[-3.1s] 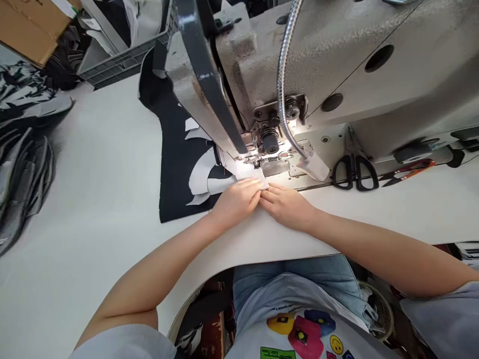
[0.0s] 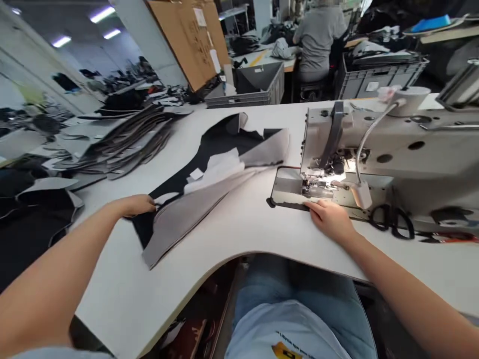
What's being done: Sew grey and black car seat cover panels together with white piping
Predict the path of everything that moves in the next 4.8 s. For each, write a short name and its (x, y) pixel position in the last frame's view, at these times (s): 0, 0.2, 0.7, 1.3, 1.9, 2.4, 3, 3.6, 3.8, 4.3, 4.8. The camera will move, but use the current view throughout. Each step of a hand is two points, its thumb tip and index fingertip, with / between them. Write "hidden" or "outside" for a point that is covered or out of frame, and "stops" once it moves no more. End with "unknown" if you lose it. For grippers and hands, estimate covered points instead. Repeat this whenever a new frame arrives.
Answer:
black and grey car seat cover panel: hidden (178, 186) (207, 199) (220, 197) (235, 199) (234, 200) (232, 202) (229, 204) (222, 205) (224, 204) (236, 204)
right hand: (311, 210)/(304, 205) (294, 215)/(284, 208) (272, 214)/(262, 201) (277, 199)/(269, 194) (294, 217)/(286, 213) (296, 223)/(284, 213) (294, 224)/(284, 213) (294, 227)/(282, 216) (293, 229)/(281, 217) (292, 226)/(281, 216) (299, 220)/(289, 211)

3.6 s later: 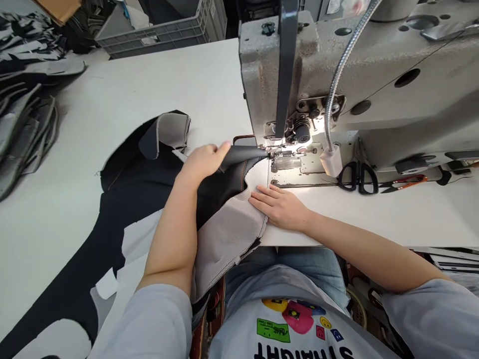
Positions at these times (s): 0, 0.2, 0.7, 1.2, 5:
black and grey car seat cover panel: (153, 224) (137, 233) (133, 236) (164, 221) (141, 235)
left hand: (231, 143)/(226, 150) (235, 152)/(232, 142) (246, 155)/(251, 151) (263, 166)/(265, 156) (309, 300)/(297, 293)
right hand: (263, 212)/(247, 202) (262, 215)/(247, 205) (260, 212)/(247, 203) (268, 203)/(256, 194) unknown

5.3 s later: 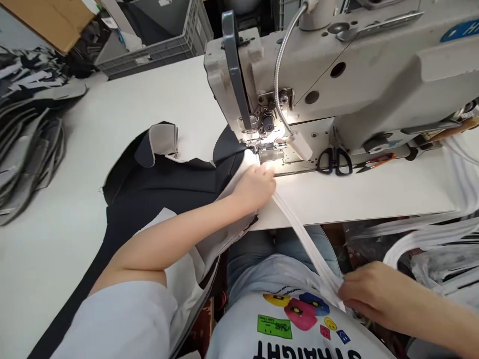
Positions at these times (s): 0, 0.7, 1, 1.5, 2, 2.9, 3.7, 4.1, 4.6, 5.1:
black and grey car seat cover panel: (168, 211) (167, 211) (168, 209) (167, 208) (168, 213) (166, 216) (166, 214) (171, 212) (177, 214) (185, 214)
white piping strip: (308, 244) (280, 215) (278, 213) (272, 217) (270, 217) (276, 219) (275, 217) (283, 218) (286, 217) (291, 225)
left hand: (267, 188)/(268, 189) (255, 194)/(255, 168) (243, 188)/(250, 168) (240, 185)/(249, 167) (252, 190)/(256, 171) (251, 189)/(256, 171) (249, 186)/(256, 170) (271, 184)/(257, 167) (256, 224)/(256, 194) (258, 204)/(263, 184)

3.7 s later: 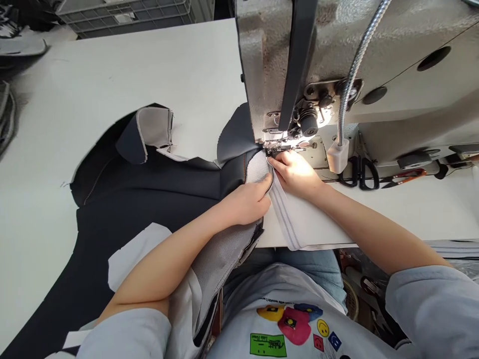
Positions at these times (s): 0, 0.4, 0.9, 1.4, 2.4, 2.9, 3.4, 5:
black and grey car seat cover panel: (159, 227) (165, 224) (173, 227) (183, 226) (176, 210) (178, 208) (179, 206) (215, 209)
white piping strip: (289, 231) (298, 233) (305, 234) (308, 242) (297, 240) (307, 234) (308, 233) (308, 229)
left hand: (264, 195)/(270, 174) (289, 194)/(271, 171) (270, 242)/(271, 204) (276, 220)/(279, 193) (270, 192)/(271, 173) (268, 180)/(270, 174) (266, 170)/(265, 181) (256, 161)/(259, 154)
right hand: (275, 168)/(267, 160) (277, 170)/(270, 163) (283, 191)/(267, 173) (282, 193)/(267, 184) (280, 170)/(277, 165) (277, 175)/(269, 167) (278, 174)/(270, 167) (399, 281)/(391, 280)

